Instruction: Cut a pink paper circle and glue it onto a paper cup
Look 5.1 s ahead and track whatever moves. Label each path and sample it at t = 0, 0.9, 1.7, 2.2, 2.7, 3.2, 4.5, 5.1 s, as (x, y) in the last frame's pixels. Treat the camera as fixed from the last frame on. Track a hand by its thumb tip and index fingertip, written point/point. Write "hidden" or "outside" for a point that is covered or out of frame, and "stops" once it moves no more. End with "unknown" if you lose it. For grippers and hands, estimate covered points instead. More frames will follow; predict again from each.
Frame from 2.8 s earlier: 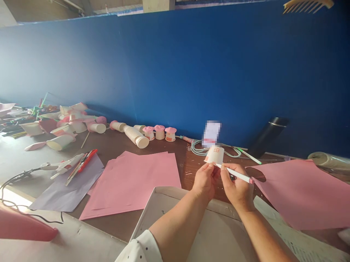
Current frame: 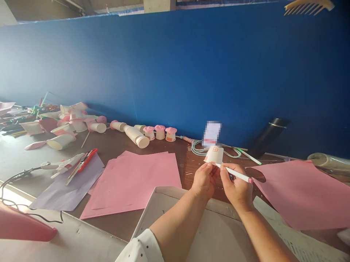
left hand: (213, 161)/(215, 164) (212, 162)/(214, 163) (211, 161)/(213, 163) (210, 162)/(213, 163) (210, 161)/(213, 164) (210, 162)/(213, 163) (218, 163)/(217, 164) (220, 165)/(220, 165)

